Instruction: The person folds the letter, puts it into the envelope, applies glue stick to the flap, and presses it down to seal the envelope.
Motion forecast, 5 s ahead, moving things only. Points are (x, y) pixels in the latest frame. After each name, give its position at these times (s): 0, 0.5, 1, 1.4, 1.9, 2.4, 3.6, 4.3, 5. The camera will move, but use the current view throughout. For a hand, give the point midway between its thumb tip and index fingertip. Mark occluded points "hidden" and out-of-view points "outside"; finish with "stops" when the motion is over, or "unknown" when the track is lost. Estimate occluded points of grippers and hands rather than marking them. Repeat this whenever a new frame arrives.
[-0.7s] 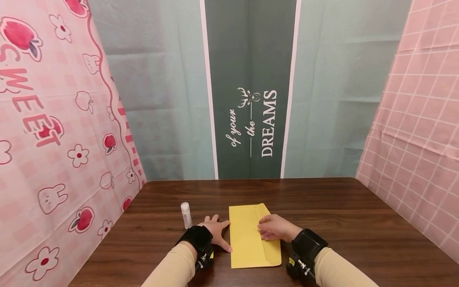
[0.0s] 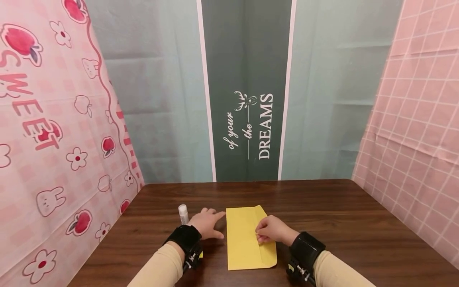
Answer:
white glue stick: (184, 217) (184, 217) (185, 219) (189, 221) (211, 222) (229, 224) (247, 228) (243, 230) (251, 226)
translucent glue stick cap: (183, 209) hidden hidden hidden hidden hidden hidden hidden (212, 221)
left hand: (228, 229) (200, 212) (190, 214) (192, 218) (214, 219) (232, 221) (245, 234) (241, 236) (217, 225)
right hand: (261, 238) (259, 238) (258, 240) (257, 239) (251, 237) (250, 227) (247, 235) (245, 236) (252, 232)

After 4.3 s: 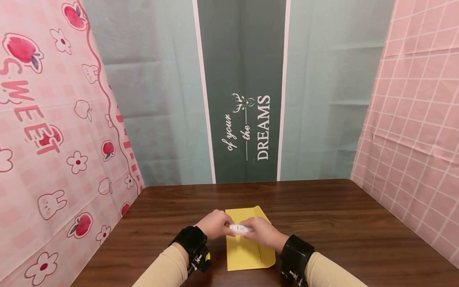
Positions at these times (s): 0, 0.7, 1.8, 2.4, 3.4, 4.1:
white glue stick: (241, 230) (248, 226) (247, 223) (246, 218) (242, 216) (242, 216)
translucent glue stick cap: hidden (211, 222) hidden (188, 230) stops
left hand: (239, 236) (216, 226) (202, 223) (242, 224) (244, 214) (243, 214)
right hand: (244, 236) (251, 232) (249, 229) (246, 223) (253, 226) (254, 228)

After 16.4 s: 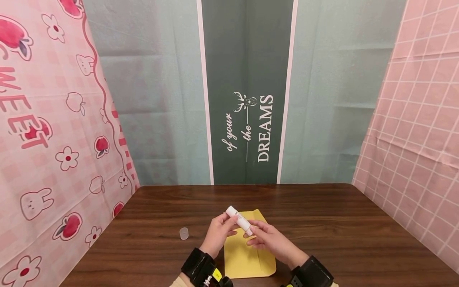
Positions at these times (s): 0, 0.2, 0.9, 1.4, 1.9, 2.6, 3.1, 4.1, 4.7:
white glue stick: (240, 221) (241, 219) (240, 220) (240, 220) (259, 217) (253, 232) (250, 219) (250, 224) (249, 218)
left hand: (244, 218) (244, 218) (243, 218) (244, 218) (245, 227) (249, 250) stops
right hand: (253, 228) (253, 228) (253, 226) (253, 227) (265, 215) (256, 238) (254, 226) (254, 231) (253, 224)

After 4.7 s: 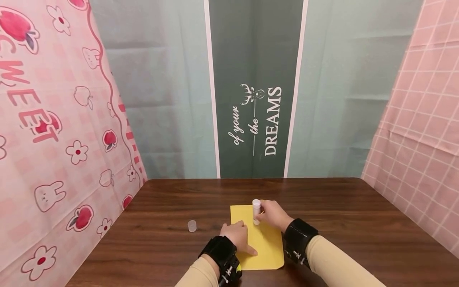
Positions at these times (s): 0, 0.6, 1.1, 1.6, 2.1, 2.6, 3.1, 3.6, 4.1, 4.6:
white glue stick: (256, 212) (256, 212) (263, 221) (259, 206) (241, 203) (220, 206) (197, 208) (187, 212) stops
left hand: (255, 246) (255, 246) (255, 246) (260, 209) (243, 202) (225, 203) (200, 204) (189, 209) (188, 204) (232, 213)
right hand: (261, 218) (261, 219) (266, 222) (267, 206) (263, 216) (266, 220) (267, 222) (267, 225) (269, 225) (283, 221)

